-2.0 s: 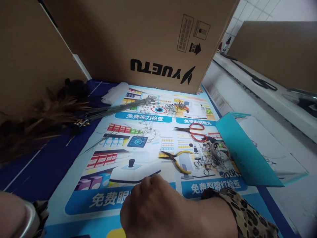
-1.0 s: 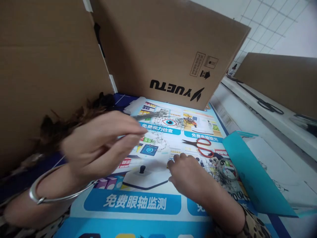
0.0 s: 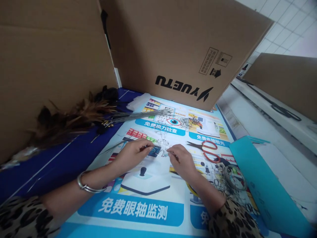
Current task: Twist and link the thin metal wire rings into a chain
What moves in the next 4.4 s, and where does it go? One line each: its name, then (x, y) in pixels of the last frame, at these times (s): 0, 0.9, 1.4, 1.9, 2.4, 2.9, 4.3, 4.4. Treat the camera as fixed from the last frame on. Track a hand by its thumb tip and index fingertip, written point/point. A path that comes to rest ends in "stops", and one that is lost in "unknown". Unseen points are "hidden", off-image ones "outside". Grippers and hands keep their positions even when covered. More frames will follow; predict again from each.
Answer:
left hand: (151, 147)/(154, 149) (154, 144)/(155, 143) (156, 145)/(156, 144) (158, 144)/(156, 145) (152, 133)/(151, 134) (162, 121)/(162, 121) (150, 138)/(148, 139) (150, 139)/(147, 140)
right hand: (172, 154)/(167, 151) (172, 149)/(171, 152) (172, 148)/(172, 153) (171, 148)/(174, 155) (171, 150)/(175, 157) (170, 151)/(174, 157) (175, 147)/(178, 157) (174, 147)/(178, 156)

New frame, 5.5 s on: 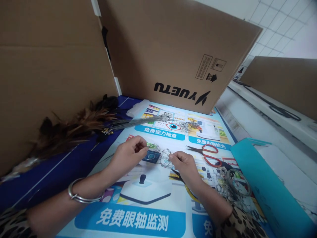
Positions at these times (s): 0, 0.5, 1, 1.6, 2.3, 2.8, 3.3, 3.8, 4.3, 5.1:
bunch of thin metal wire rings: (163, 157) (161, 159) (160, 160) (159, 162) (158, 164) (161, 164) (159, 165) stops
left hand: (148, 148)/(146, 148) (153, 159)/(151, 158) (154, 171)/(154, 171) (152, 175)/(157, 178) (152, 171)/(150, 174) (156, 170)/(152, 177) (153, 169)/(147, 176) (152, 172)/(151, 178) (154, 172)/(153, 179) (153, 170)/(148, 177)
right hand: (171, 155)/(172, 163) (166, 161)/(166, 167) (160, 168)/(159, 170) (159, 175)/(158, 175) (158, 179)/(156, 184) (158, 180)/(156, 183) (158, 179)/(154, 179) (163, 171)/(160, 170) (161, 173)/(160, 175) (161, 172)/(161, 170)

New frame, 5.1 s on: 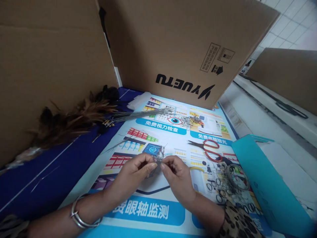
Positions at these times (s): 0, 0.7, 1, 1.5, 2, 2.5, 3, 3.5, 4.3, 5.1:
bunch of thin metal wire rings: (159, 157) (161, 156) (161, 157) (159, 164) (157, 164) (155, 169) (155, 172) (157, 173) (157, 166) (158, 169)
left hand: (155, 163)/(150, 169) (158, 165)/(155, 172) (159, 164)/(155, 171) (153, 159)/(151, 161) (148, 157)/(147, 162) (150, 162)/(150, 166) (151, 164)/(150, 171) (152, 166)/(151, 170) (146, 156)/(148, 161) (150, 163)/(147, 166)
right hand: (163, 165)/(163, 164) (161, 165)/(162, 160) (161, 166)/(163, 162) (168, 164)/(168, 159) (172, 161)/(171, 159) (165, 166)/(161, 162) (162, 169)/(159, 171) (163, 168)/(162, 170) (172, 161)/(170, 156) (167, 165)/(168, 172)

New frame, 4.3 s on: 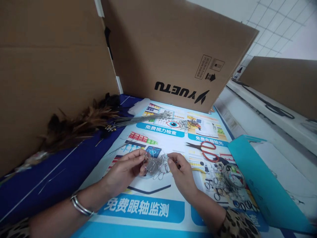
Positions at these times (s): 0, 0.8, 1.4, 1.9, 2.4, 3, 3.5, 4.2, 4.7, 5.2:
bunch of thin metal wire rings: (157, 165) (157, 168) (155, 167) (155, 168) (156, 167) (154, 169) (153, 172) (155, 167) stops
left hand: (146, 155)/(148, 160) (151, 162)/(148, 165) (146, 165)/(142, 164) (146, 166)/(143, 162) (149, 166)/(146, 159) (145, 154)/(151, 158) (146, 153)/(154, 164) (142, 153)/(141, 161) (148, 162)/(147, 167) (147, 160)/(145, 168)
right hand: (171, 160)/(169, 156) (166, 164)/(167, 171) (162, 169)/(162, 176) (161, 170)/(161, 177) (164, 165)/(165, 173) (164, 166)/(165, 174) (162, 168)/(164, 175) (166, 164)/(166, 172) stops

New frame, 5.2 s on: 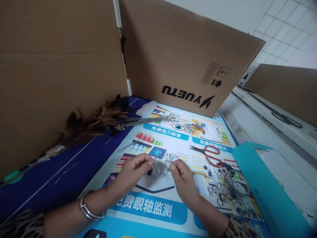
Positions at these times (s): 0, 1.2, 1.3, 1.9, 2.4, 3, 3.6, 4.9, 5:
left hand: (154, 160)/(151, 167) (155, 155)/(159, 159) (155, 156)/(159, 159) (154, 156)/(158, 156) (155, 157)/(159, 156) (154, 156)/(159, 153) (153, 155)/(157, 151) (154, 156)/(152, 156) (154, 156)/(152, 157)

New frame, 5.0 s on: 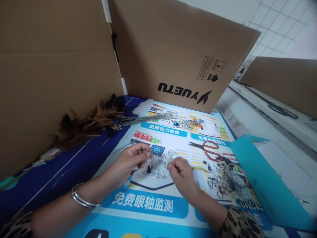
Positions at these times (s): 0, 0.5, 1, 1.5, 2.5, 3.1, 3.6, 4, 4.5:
bunch of thin metal wire rings: (160, 165) (159, 165) (157, 165) (160, 163) (159, 163) (165, 163) (168, 163) stops
left hand: (153, 154)/(151, 154) (149, 152)/(150, 151) (149, 150)/(149, 151) (148, 150)/(148, 149) (148, 153)/(149, 149) (162, 156)/(162, 153) (163, 159)/(162, 157) (164, 155)/(163, 155) (165, 153)/(167, 152)
right hand: (170, 164)/(172, 172) (167, 167)/(169, 174) (166, 168)/(165, 174) (180, 155)/(177, 157) (167, 171)/(166, 172) (175, 168)/(172, 168) (178, 163)/(177, 161) (179, 161)/(179, 164) (183, 159)/(182, 165)

